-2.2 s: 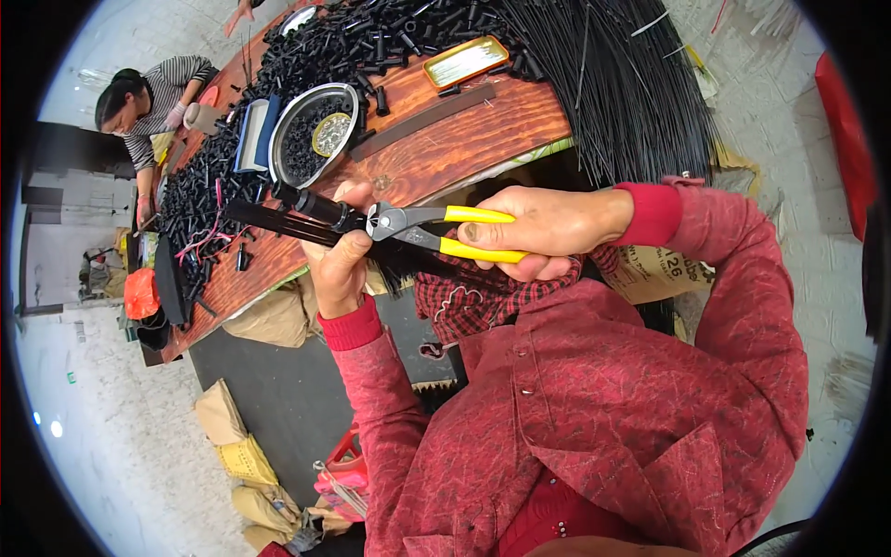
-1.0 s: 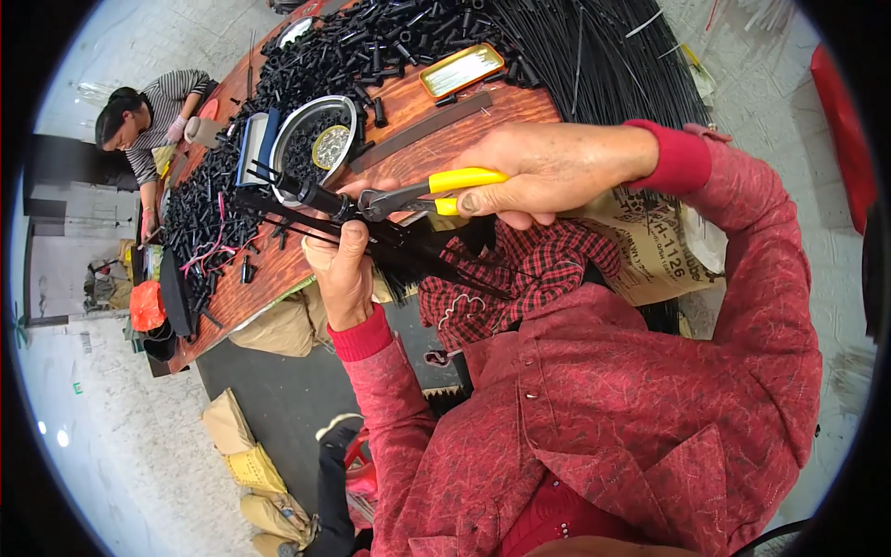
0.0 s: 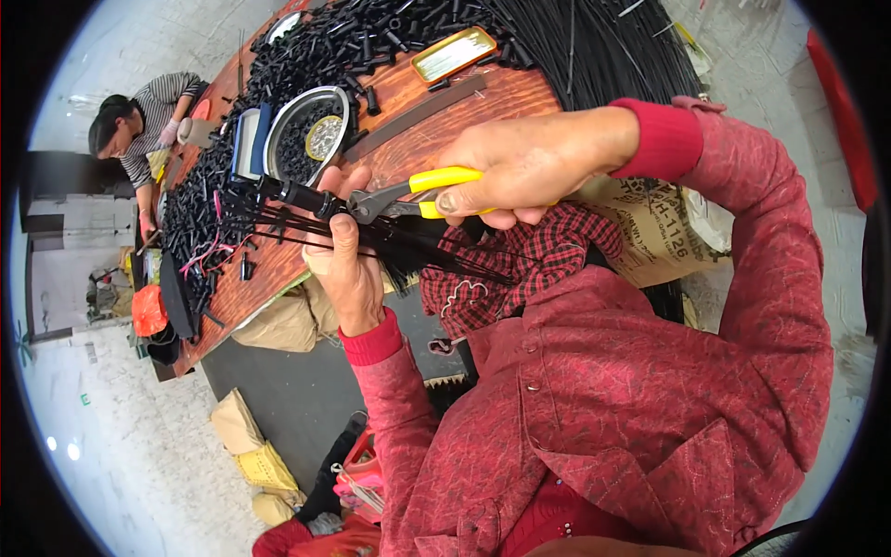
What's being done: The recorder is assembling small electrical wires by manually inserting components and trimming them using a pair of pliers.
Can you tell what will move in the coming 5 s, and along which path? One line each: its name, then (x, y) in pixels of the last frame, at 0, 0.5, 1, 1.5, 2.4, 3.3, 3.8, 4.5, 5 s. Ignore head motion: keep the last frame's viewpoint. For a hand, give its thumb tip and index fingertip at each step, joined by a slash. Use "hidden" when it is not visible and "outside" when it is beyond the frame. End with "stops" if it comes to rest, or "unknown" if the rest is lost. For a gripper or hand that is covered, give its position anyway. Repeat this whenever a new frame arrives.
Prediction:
yellow-handled pliers: (415, 195) (411, 187) (418, 186) (406, 192) (405, 186) (403, 196) (403, 225) (453, 184) (338, 111)
bundle of black umbrella ribs: (359, 237) (356, 231) (351, 225) (348, 230) (353, 231) (355, 232) (352, 232) (357, 241) (327, 267)
left hand: (341, 214)/(327, 175) (330, 226)/(319, 175) (307, 237)/(323, 176) (302, 234)/(328, 188) (323, 227)/(334, 183) (312, 221)/(326, 181) (309, 232)/(328, 186) (293, 240)/(308, 198) (291, 282)/(301, 236)
right hand: (448, 210)/(470, 220) (442, 201)/(459, 209) (455, 198)/(460, 204) (448, 204)/(448, 209) (438, 199)/(432, 200) (420, 204)/(420, 224) (419, 224)/(431, 266) (461, 212)/(463, 231) (352, 118)/(356, 113)

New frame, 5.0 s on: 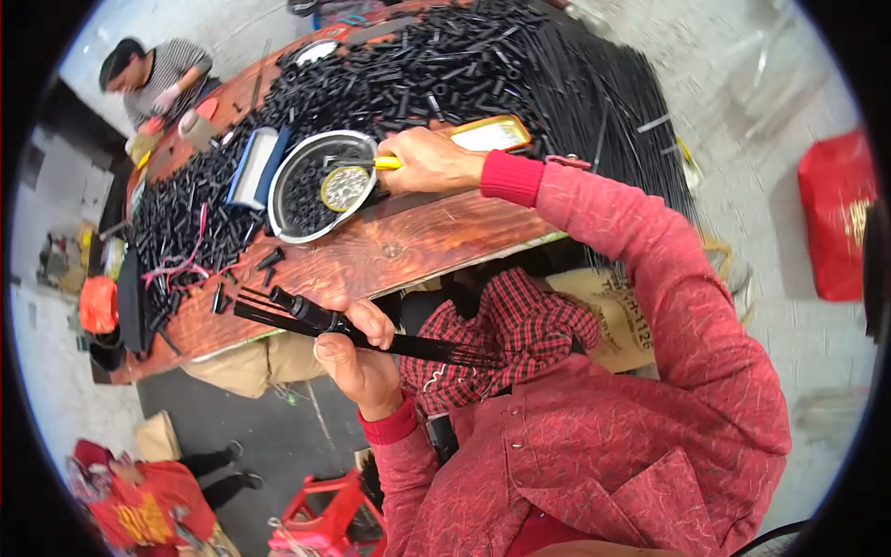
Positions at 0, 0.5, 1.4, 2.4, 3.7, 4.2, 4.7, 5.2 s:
yellow-handled pliers: (376, 164) (337, 188) (330, 195) (326, 207) (321, 191) (328, 187) (334, 163) (381, 217)
bundle of black umbrella ribs: (365, 337) (317, 315) (329, 320) (341, 302) (322, 306) (337, 311) (332, 313) (370, 327)
left hand: (321, 345)/(337, 295) (293, 325)/(314, 287) (296, 315)/(311, 285) (303, 295)/(319, 270) (290, 301)/(307, 269) (301, 305)/(316, 276) (304, 309)/(318, 273) (331, 316)/(340, 270)
right hand: (391, 176)/(393, 171) (356, 183)/(359, 177) (348, 193)/(351, 182) (342, 200)/(344, 192) (336, 193)/(330, 185) (343, 190)/(338, 182) (334, 187)/(343, 189) (374, 258)/(379, 264)

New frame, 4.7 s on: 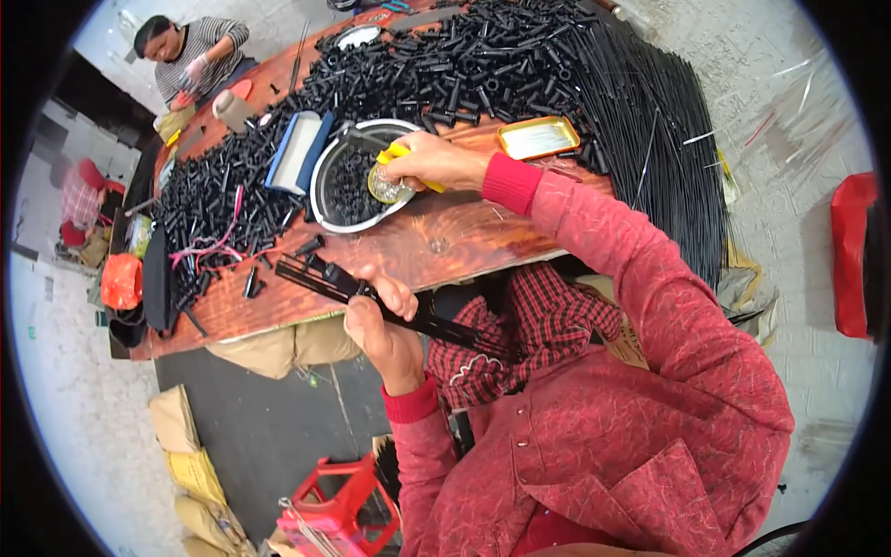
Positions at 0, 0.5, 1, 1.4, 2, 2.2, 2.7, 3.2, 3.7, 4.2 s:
yellow-handled pliers: (387, 153) (446, 217) (470, 254) (469, 253) (474, 279) (485, 290) (494, 265) (468, 241) stops
bundle of black umbrella ribs: (383, 309) (425, 328) (440, 332) (443, 329) (445, 326) (447, 327) (459, 325) stops
left hand: (354, 304)/(369, 266) (389, 315)/(397, 268) (441, 302)/(417, 270) (448, 291)/(418, 266) (445, 281)/(422, 274) (450, 287)/(424, 273) (444, 300)/(426, 260) (432, 294)/(421, 250) (433, 293)/(423, 252) (440, 297)/(425, 255)
right hand: (386, 178)/(395, 180) (436, 259)/(438, 264) (467, 303)/(462, 300) (472, 295)/(471, 270) (477, 294)/(476, 266) (487, 300)/(484, 276) (478, 299)/(475, 287) (452, 276)/(435, 270) (452, 278)/(442, 271) (456, 278)/(450, 278)

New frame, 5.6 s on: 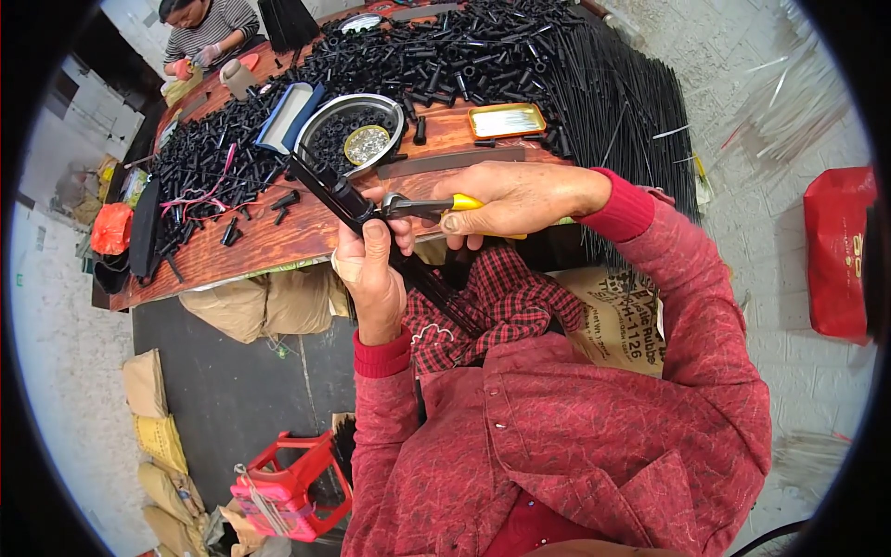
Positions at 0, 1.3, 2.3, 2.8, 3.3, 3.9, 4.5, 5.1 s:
yellow-handled pliers: (451, 209) (458, 190) (449, 191) (435, 180) (428, 187) (416, 204) (479, 192) (432, 225)
bundle of black umbrella ribs: (393, 255) (409, 243) (407, 249) (381, 259) (384, 256) (377, 262) (373, 256) (382, 255)
left hand: (372, 220)/(374, 191) (403, 200)/(395, 175) (393, 200)/(388, 177) (342, 223)/(364, 189) (358, 225)/(376, 204) (333, 228)/(363, 207) (318, 234)/(355, 201) (339, 231)/(361, 204)
right hand: (446, 223)/(449, 232) (489, 206)/(491, 192) (447, 213)/(474, 208) (433, 202)/(449, 195) (440, 204)/(448, 188) (414, 223)/(441, 227) (459, 206)/(475, 216) (418, 241)/(412, 252)

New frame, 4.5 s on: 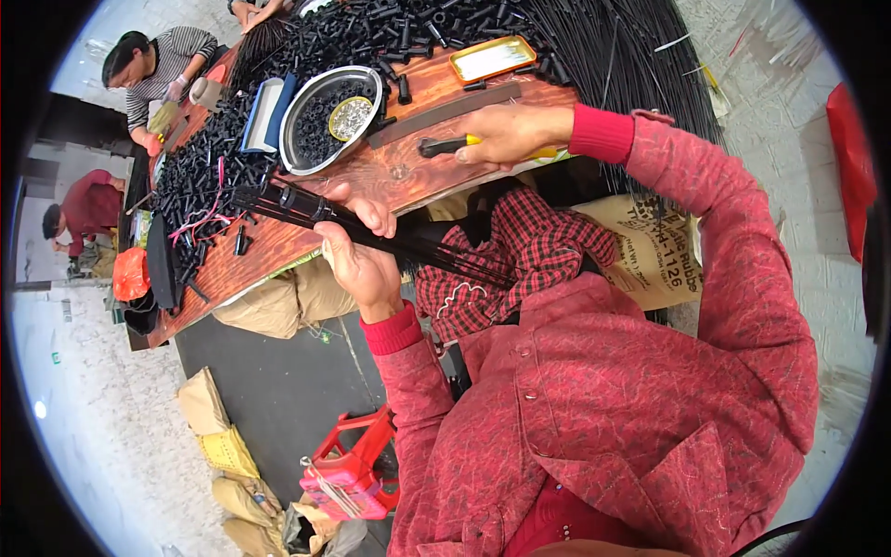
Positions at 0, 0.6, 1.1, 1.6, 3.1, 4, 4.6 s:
yellow-handled pliers: (471, 143) (421, 193) (423, 201) (421, 199) (506, 136) stops
bundle of black umbrella ribs: (373, 238) (381, 235) (382, 242) (392, 239) (361, 321) (622, 238) (519, 206)
left hand: (310, 231)/(341, 187) (329, 223)/(348, 187) (336, 230)/(356, 195) (342, 220)/(354, 185) (234, 364)/(261, 327) (477, 237)/(498, 238) (511, 261)/(525, 251)
right hand: (454, 162)/(475, 168) (413, 213)/(412, 225) (417, 223)/(416, 226) (412, 223)/(443, 215) (531, 288)/(537, 284) (582, 248)/(584, 240) (525, 223)/(544, 224)

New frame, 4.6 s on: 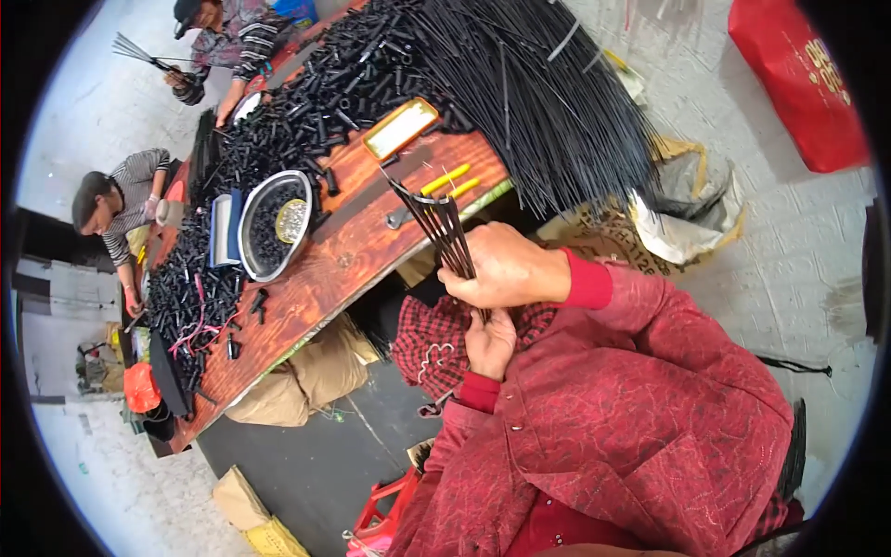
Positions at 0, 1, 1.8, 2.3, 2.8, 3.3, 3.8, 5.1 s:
bundle of black umbrella ribs: (457, 258) (393, 278) (391, 272) (389, 276) (387, 277) (376, 273) (369, 277) (377, 326)
left hand: (474, 306)/(483, 294) (345, 294)/(346, 279) (330, 249)/(296, 216) (340, 256)/(293, 239) (341, 257)/(297, 237) (327, 262)/(304, 253) (312, 274)/(300, 258) (230, 389)/(236, 374)
right hand: (448, 280)/(469, 274) (403, 299)/(422, 294) (407, 320)/(407, 283) (402, 323)/(397, 279) (401, 324)/(386, 275) (371, 316)/(348, 243) (355, 289)/(336, 254) (362, 254)/(365, 230)

